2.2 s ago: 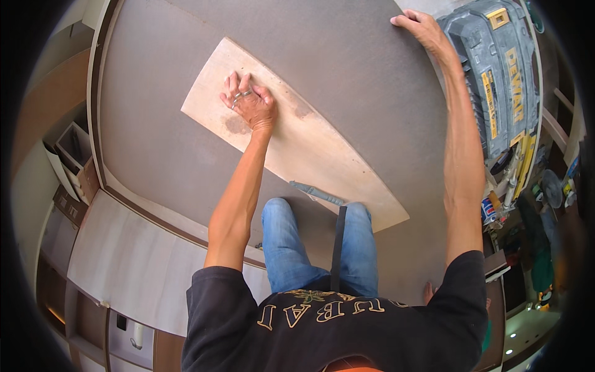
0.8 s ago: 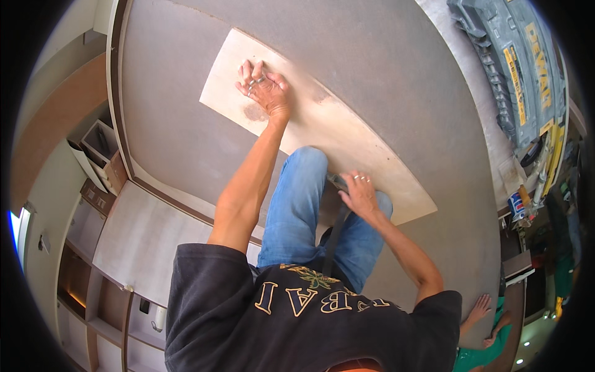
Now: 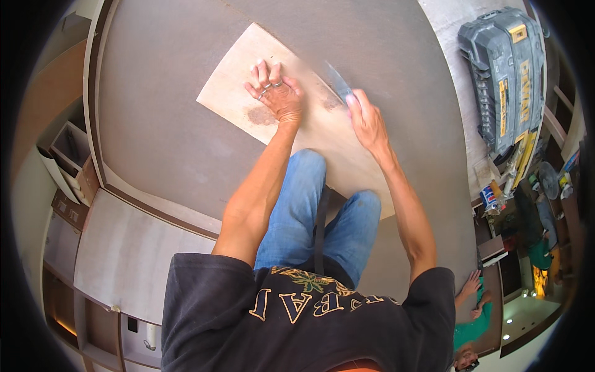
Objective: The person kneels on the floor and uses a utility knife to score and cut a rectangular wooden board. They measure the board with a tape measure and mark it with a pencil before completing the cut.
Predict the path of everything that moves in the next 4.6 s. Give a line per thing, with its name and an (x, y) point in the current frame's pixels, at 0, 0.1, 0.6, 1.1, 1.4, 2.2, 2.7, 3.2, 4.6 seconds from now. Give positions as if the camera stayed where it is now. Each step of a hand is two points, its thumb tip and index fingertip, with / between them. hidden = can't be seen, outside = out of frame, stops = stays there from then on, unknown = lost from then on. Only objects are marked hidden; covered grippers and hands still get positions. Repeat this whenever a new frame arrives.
grey utility knife: (342, 88) (327, 73) (301, 61) (324, 75) (334, 96) (303, 60) (295, 46) (298, 48) (397, 168)
left hand: (284, 81)/(278, 63) (286, 82)/(279, 64) (286, 75)/(278, 59) (283, 78)/(277, 62) (281, 79)/(275, 63) (288, 80)/(280, 62) (287, 80)/(279, 63) (286, 80)/(279, 64) (274, 74)/(268, 60)
right hand: (350, 102)/(351, 99) (337, 84)/(339, 82) (315, 74)/(322, 68) (331, 88)/(336, 82) (333, 98)/(339, 94) (314, 74)/(322, 68) (307, 66)/(315, 59) (310, 65)/(315, 57) (388, 165)/(391, 159)

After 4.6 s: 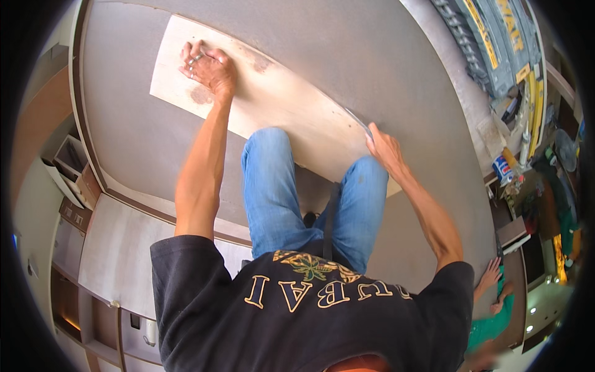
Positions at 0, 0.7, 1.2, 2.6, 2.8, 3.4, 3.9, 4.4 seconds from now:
grey utility knife: (363, 126) (305, 76) (318, 87) (293, 71) (300, 83) (384, 146) (283, 59) (365, 151)
right hand: (363, 131)/(366, 124) (320, 93)/(323, 86) (335, 107)/(338, 101) (304, 88)/(309, 81) (306, 93)/(311, 86) (383, 152)/(386, 145) (301, 77)/(299, 61) (368, 152)/(372, 146)

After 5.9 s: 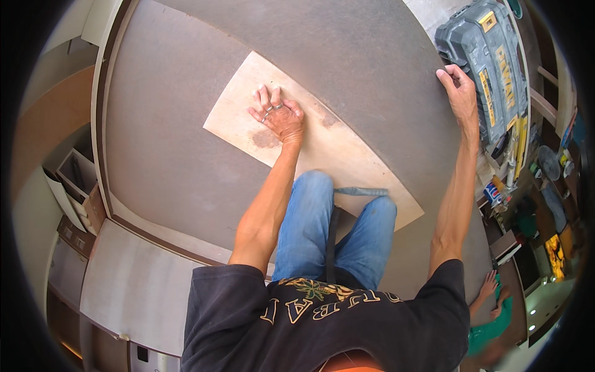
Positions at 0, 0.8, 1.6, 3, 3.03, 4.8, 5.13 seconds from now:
rectangular wooden board: (314, 144) (314, 144) (320, 140) (246, 167) (240, 171) (221, 183) (208, 211)
grey utility knife: (361, 192) (361, 192) (362, 183) (256, 213) (261, 224) (252, 131) (210, 158)
large grey-brown laminate sheet: (390, 139) (296, 215) stops
left hand: (284, 103)/(278, 88) (281, 107)/(273, 90) (279, 108)/(266, 95) (169, 212)/(176, 182) (161, 216)/(168, 185) (223, 242)/(226, 229) (219, 251)/(219, 246)
right hand: (440, 72)/(441, 77) (409, 81)/(415, 63) (374, 183)/(377, 174) (275, 191)/(272, 180) (273, 203)/(270, 193) (253, 132)/(254, 122) (223, 143)/(222, 135)

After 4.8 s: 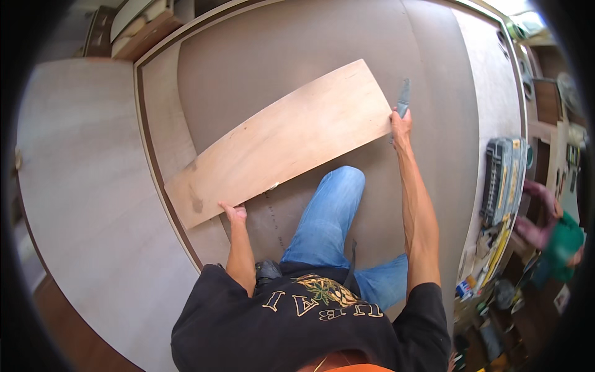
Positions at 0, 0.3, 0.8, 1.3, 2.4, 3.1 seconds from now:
rectangular wooden board: (284, 139) (261, 146) (259, 139) (201, 188) (189, 199) (178, 200)
grey utility knife: (403, 104) (404, 84) (411, 79) (405, 175) (308, 166) (212, 198)
left hand: (213, 203)/(223, 195) (216, 202)/(219, 198) (221, 227)/(224, 214) (208, 239)/(209, 227) (185, 247)/(190, 233) (223, 195)/(215, 193)
right hand: (386, 110)/(389, 106) (396, 89)/(398, 85) (386, 64)/(396, 51) (391, 159)/(400, 143) (314, 155)/(320, 144) (366, 177)/(371, 166)

